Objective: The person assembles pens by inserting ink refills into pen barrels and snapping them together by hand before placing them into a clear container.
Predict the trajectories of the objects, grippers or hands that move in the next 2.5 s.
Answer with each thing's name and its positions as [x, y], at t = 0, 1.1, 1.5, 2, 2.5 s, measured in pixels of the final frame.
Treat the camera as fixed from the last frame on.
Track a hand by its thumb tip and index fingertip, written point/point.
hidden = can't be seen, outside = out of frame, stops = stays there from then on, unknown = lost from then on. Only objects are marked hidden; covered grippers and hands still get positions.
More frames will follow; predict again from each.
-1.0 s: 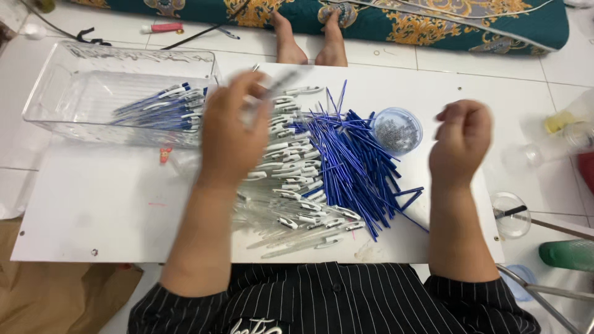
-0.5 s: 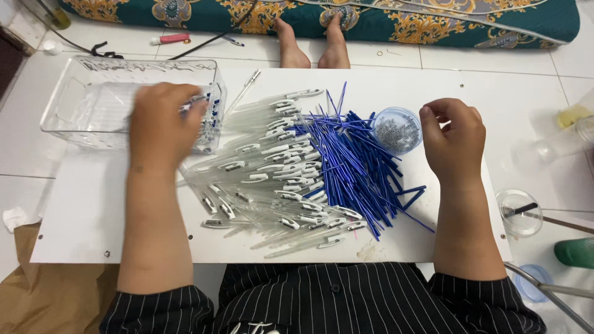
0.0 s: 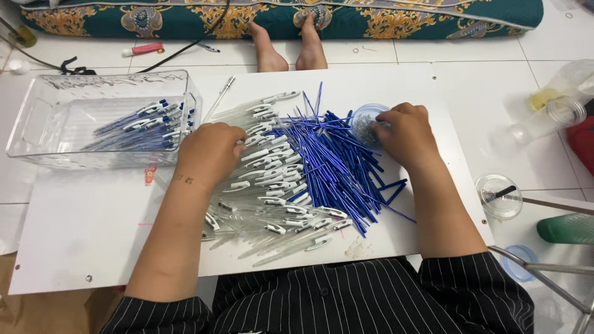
clear pen barrel with white clip: [239, 142] [277, 131] [282, 133] stops
left hand: [238, 146]/[244, 140] [271, 131]/[286, 120] [283, 136]/[289, 127] stops
right hand: [376, 126]/[377, 119] [374, 119]/[374, 116] [377, 116]/[377, 116] [379, 120]/[376, 116] [381, 121]/[379, 107]

